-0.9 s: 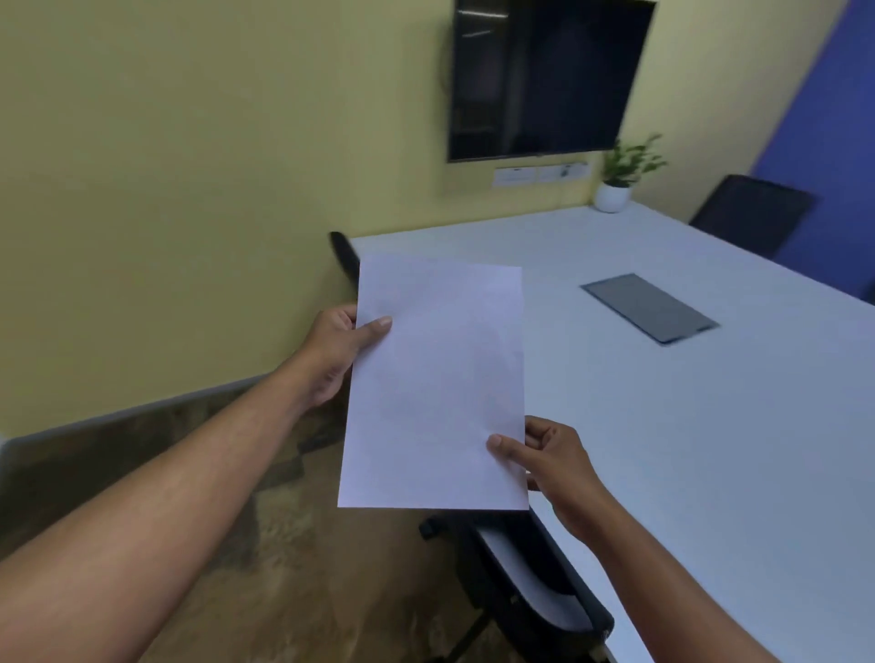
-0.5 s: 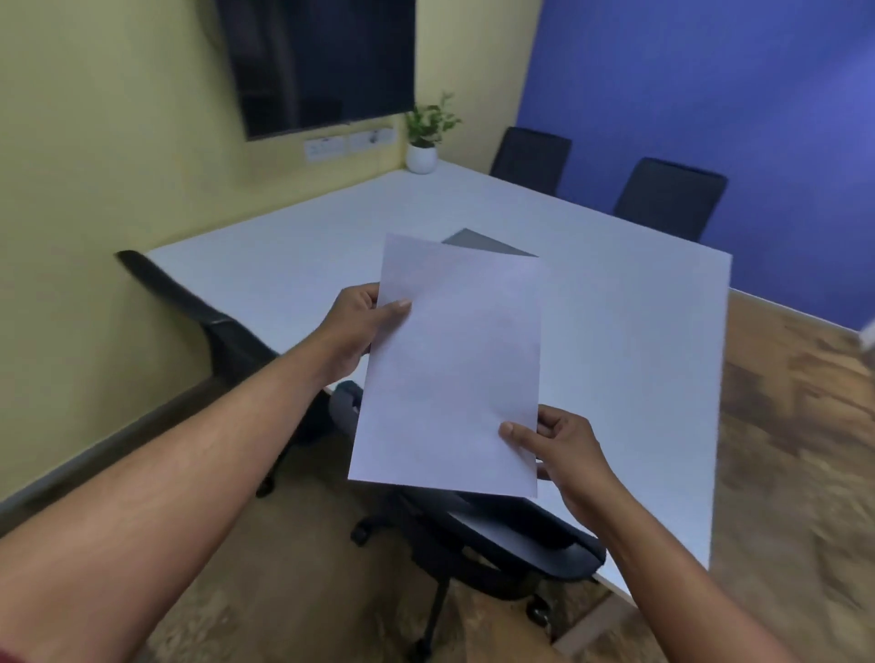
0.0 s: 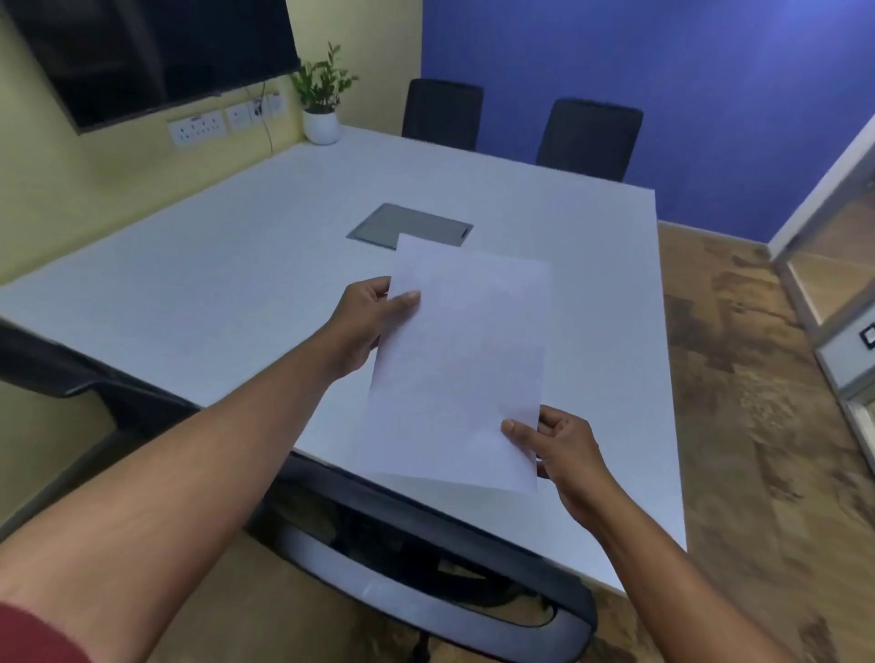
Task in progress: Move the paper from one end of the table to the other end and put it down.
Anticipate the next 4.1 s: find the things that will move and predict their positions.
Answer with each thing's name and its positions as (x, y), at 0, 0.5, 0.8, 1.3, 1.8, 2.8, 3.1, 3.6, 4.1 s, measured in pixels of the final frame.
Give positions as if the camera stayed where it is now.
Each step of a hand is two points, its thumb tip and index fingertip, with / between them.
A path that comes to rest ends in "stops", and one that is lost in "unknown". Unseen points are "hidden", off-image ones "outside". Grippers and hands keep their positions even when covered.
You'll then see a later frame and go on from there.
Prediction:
white sheet of paper: (462, 362) (470, 369) (465, 399) (460, 414) (461, 411) (464, 398) stops
left hand: (418, 297)/(422, 295) (423, 361)/(433, 349) (420, 393)/(428, 378) (421, 407)/(423, 391) (410, 437)/(422, 413) (414, 432)/(431, 400) stops
right hand: (506, 420)/(507, 405) (497, 415)/(502, 411) (484, 448)/(493, 445) (476, 457)/(504, 454) (479, 476)/(497, 444) (489, 456)/(499, 431) stops

